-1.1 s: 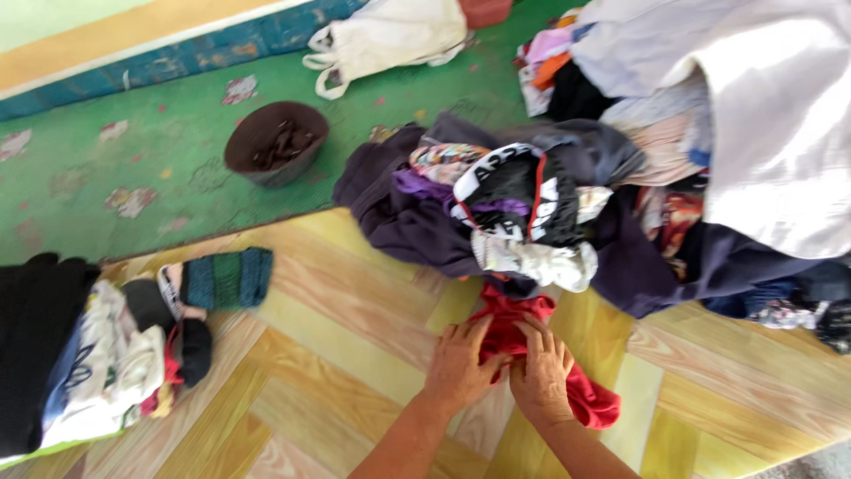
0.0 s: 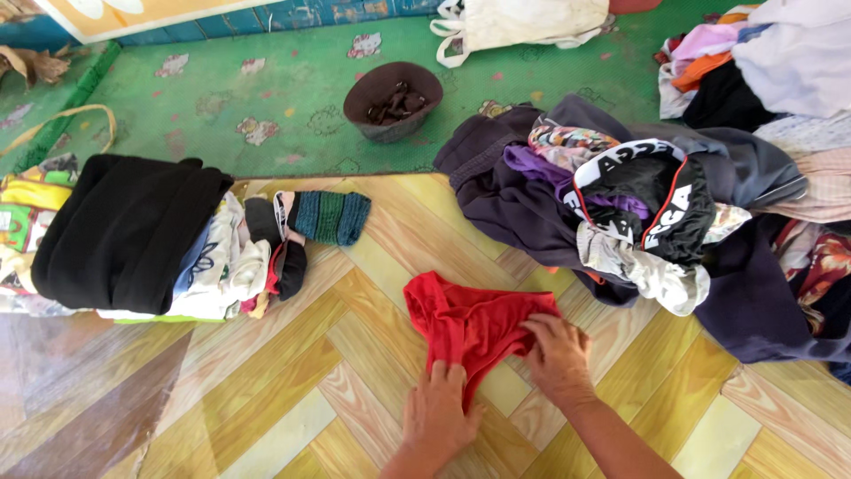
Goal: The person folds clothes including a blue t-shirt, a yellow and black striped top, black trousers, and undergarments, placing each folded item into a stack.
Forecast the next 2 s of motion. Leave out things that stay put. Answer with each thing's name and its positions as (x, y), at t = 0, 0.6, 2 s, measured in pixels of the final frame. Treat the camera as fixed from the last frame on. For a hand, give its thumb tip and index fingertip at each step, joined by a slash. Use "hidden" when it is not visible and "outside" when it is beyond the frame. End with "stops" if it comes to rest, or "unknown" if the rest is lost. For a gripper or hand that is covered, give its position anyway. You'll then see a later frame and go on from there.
red underwear: (473, 323) (450, 333) (442, 338)
left hand: (475, 401)/(458, 377) (367, 363)/(373, 346) (357, 393)/(367, 388)
right hand: (536, 352)/(525, 328) (534, 330)/(523, 303) (539, 353)/(527, 347)

